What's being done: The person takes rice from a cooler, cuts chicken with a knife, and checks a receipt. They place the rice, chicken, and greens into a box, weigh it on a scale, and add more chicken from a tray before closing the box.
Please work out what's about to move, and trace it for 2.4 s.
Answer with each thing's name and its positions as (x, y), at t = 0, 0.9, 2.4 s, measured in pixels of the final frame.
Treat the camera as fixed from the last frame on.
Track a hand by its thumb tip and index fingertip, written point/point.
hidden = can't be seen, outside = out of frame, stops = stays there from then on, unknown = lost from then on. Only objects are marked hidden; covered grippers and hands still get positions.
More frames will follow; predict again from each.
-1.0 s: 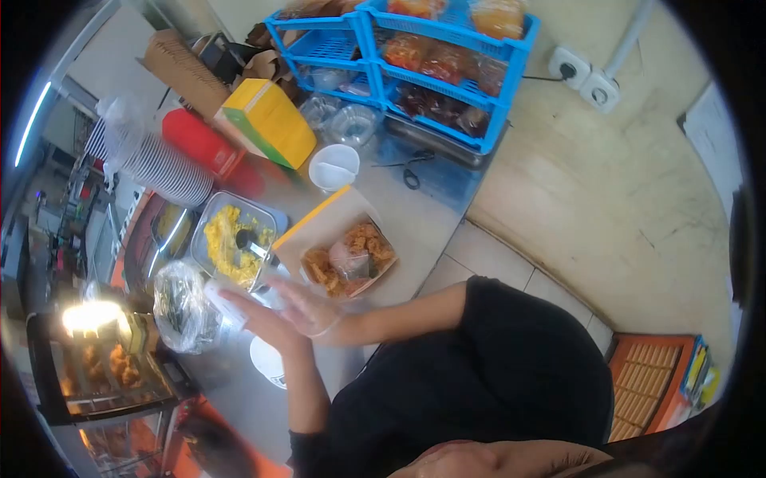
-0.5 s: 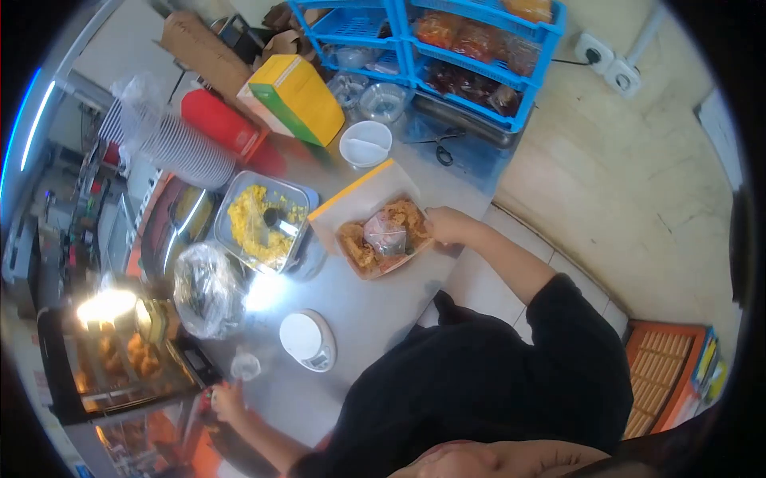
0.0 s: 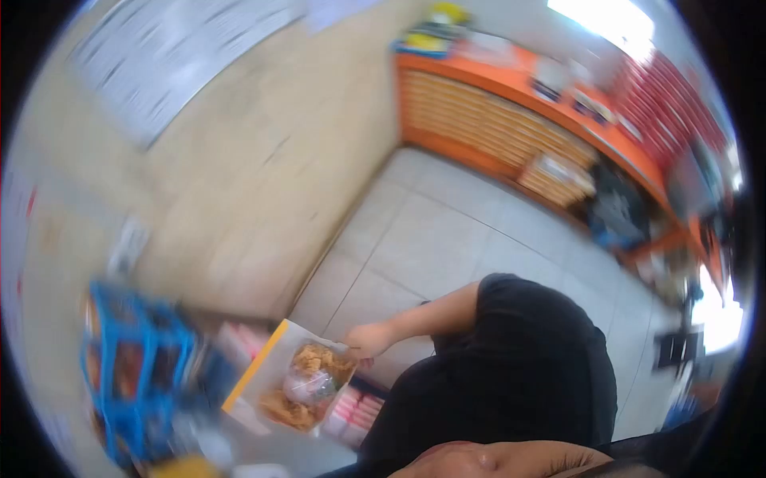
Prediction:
open yellow-edged takeaway box of fried chicken and rice: (297, 382) (529, 81) (523, 64)
left hand: (266, 476)/outside (505, 69)/(504, 60) (537, 76)/(537, 76)
right hand: (350, 352)/(352, 354) (554, 92)/(551, 93) (594, 34)/(597, 36)

